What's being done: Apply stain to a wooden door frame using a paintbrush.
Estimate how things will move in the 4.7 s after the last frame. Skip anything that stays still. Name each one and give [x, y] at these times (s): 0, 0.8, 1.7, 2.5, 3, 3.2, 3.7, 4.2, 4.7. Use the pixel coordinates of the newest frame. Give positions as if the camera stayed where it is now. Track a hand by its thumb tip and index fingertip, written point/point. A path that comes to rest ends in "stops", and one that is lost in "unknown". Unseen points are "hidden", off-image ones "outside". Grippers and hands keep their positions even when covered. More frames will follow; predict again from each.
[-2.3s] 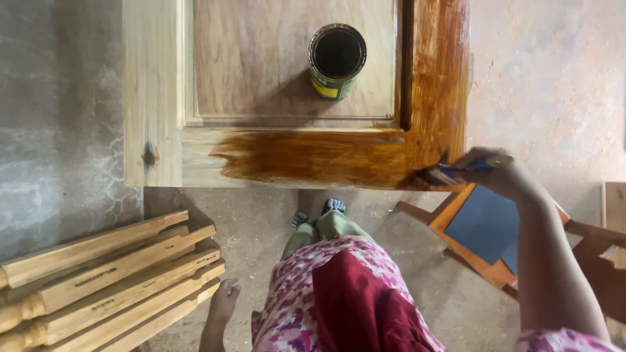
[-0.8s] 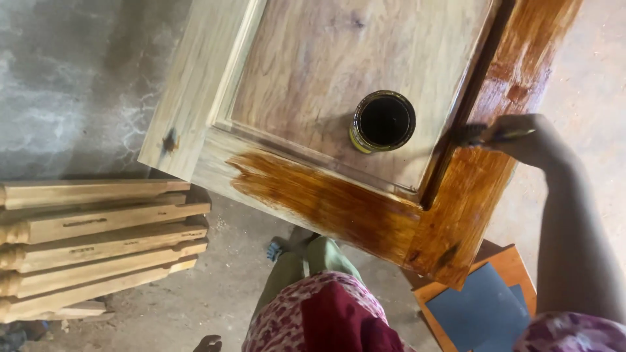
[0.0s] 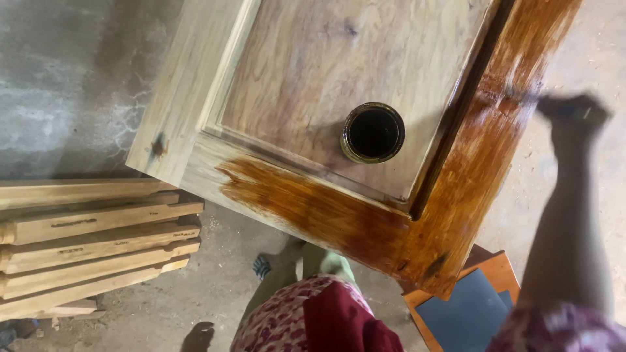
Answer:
blue-handled paintbrush: [543, 100] [551, 82] [377, 301] [347, 311] [231, 267] [259, 255] [398, 256] [383, 125] [404, 137]
left hand: [214, 327]/[214, 321] [204, 322]/[207, 315] [182, 262]/[185, 256] [149, 228]/[154, 223] [148, 231]/[154, 227] [150, 226]/[155, 223] [156, 245]/[160, 242] [170, 263]/[174, 259] [172, 269]/[177, 264]
right hand: [542, 95]/[552, 106] [549, 87]/[551, 82] [372, 303]/[383, 306] [341, 311]/[345, 315] [223, 270]/[225, 272] [259, 253]/[261, 254] [417, 258]/[419, 268] [389, 114]/[390, 116] [382, 114]/[386, 118]

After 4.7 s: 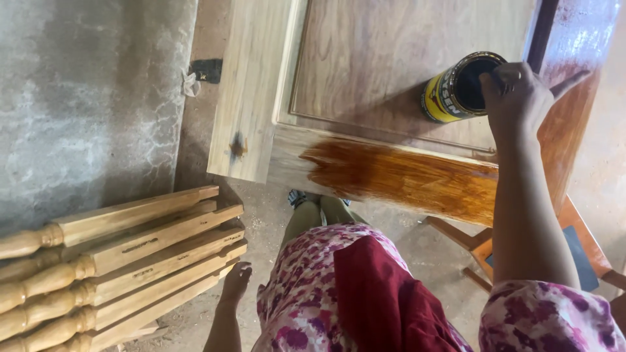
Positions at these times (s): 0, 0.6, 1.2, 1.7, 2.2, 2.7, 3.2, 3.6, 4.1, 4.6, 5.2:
blue-handled paintbrush: [518, 88] [523, 78] [521, 79] [532, 90] [497, 125] [339, 184] [290, 187] [331, 207] [249, 141] [280, 104] [427, 149]
left hand: [250, 270]/[252, 265] [249, 273]/[251, 267] [253, 275]/[254, 268] [251, 268]/[253, 262] [210, 249]/[213, 248] [165, 202]/[169, 198] [152, 197]/[157, 193] [147, 201]/[152, 199] [145, 216]/[150, 211] [165, 216]/[168, 211] [153, 214]/[160, 211]
right hand: [486, 69]/[495, 72] [537, 74]/[549, 70] [554, 70]/[563, 74] [574, 100]/[559, 98] [519, 142]/[507, 140] [365, 189]/[365, 194] [297, 188]/[308, 193] [332, 202]/[334, 207] [252, 141]/[260, 136] [275, 91]/[293, 93] [431, 142]/[437, 138]

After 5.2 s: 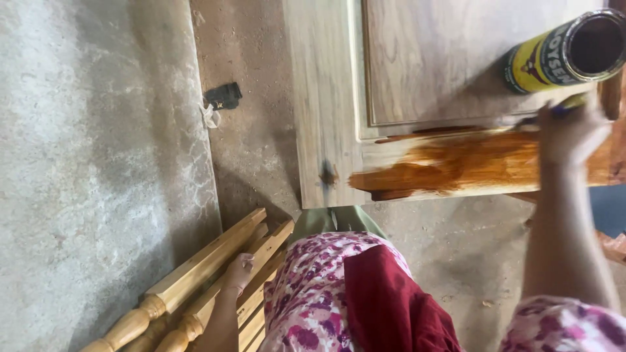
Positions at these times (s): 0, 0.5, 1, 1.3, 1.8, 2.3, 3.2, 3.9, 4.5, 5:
blue-handled paintbrush: [548, 113] [422, 139] outside [522, 134] outside outside outside outside outside outside
left hand: [251, 262]/[254, 257] [254, 249]/[256, 244] [282, 257]/[284, 252] [315, 258]/[315, 253] [334, 270]/[333, 264] [337, 268]/[337, 264] [347, 269]/[344, 266] [348, 271]/[346, 267] [353, 270]/[352, 266] [352, 270]/[350, 264]
right hand: [549, 105]/[561, 100] [431, 135]/[434, 135] outside [528, 127]/[535, 135] outside outside outside outside outside outside

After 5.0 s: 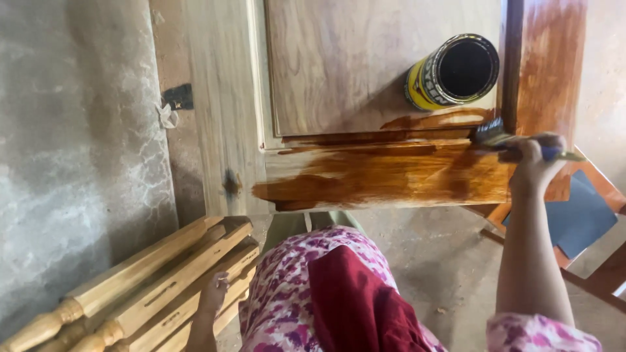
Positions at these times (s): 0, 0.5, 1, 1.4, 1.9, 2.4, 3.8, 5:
blue-handled paintbrush: [523, 147] [540, 147] [350, 145] [262, 122] [299, 106] [254, 114] [276, 109] [272, 136]
left hand: [228, 280]/[230, 274] [226, 279]/[230, 275] [206, 272]/[211, 266] [165, 263]/[171, 258] [154, 251]/[160, 247] [157, 246]/[161, 242] [150, 237]/[157, 233] [148, 232]/[156, 229]
right hand: [528, 141]/[542, 135] [544, 140]/[553, 144] [344, 141]/[348, 144] [253, 122]/[255, 122] [293, 116]/[299, 113] [252, 128]/[252, 117] [270, 111]/[281, 104] [265, 136]/[269, 132]

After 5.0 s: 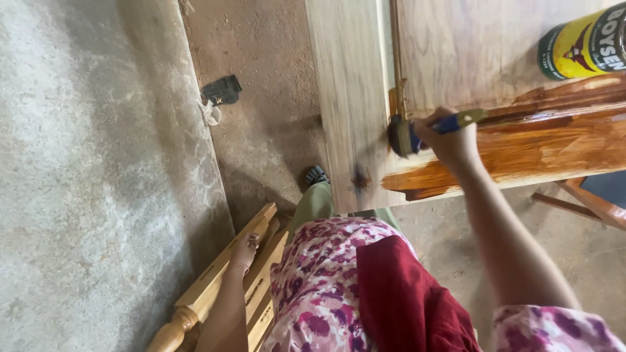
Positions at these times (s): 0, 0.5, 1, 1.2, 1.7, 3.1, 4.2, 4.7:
blue-handled paintbrush: [430, 128] [428, 105] [435, 127] [441, 123] [438, 102] [421, 56] [397, 113] [481, 135]
left hand: [253, 240]/[258, 236] [255, 247]/[258, 241] [256, 246]/[261, 241] [257, 244]/[261, 239] [258, 247]/[262, 242] [255, 251]/[259, 244] [251, 249]/[255, 246] [238, 236]/[244, 230]
right hand: [421, 130]/[426, 124] [425, 94]/[434, 93] [425, 119]/[434, 123] [437, 116]/[447, 113] [432, 95]/[440, 93] [412, 45]/[420, 52] [389, 112]/[397, 110] [483, 154]/[473, 142]

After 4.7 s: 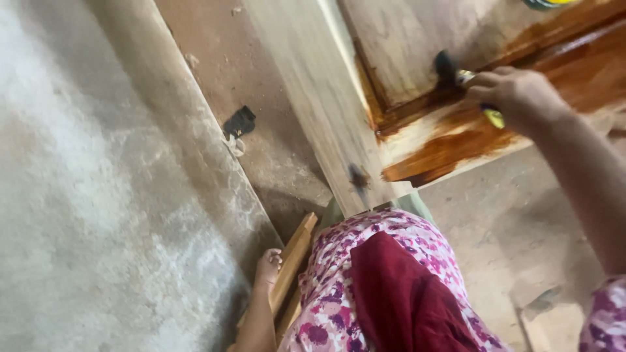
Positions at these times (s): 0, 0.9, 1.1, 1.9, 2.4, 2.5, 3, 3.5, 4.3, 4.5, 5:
blue-handled paintbrush: [473, 89] [493, 106] [467, 128] [467, 95] outside [521, 46] outside [556, 47] outside outside outside
left hand: [278, 257]/[282, 251] [284, 249]/[290, 241] [287, 245]/[292, 238] [305, 236]/[308, 230] [326, 235]/[327, 228] [329, 233]/[330, 228] [338, 242]/[339, 234] [333, 230]/[334, 223] [337, 238]/[337, 231] [337, 243]/[338, 235] [341, 229]/[340, 223]
right hand: [482, 108]/[467, 99] [479, 103]/[498, 103] [459, 116]/[471, 117] [473, 77]/[477, 81] outside [526, 28]/[531, 30] outside [550, 32]/[560, 39] outside outside outside

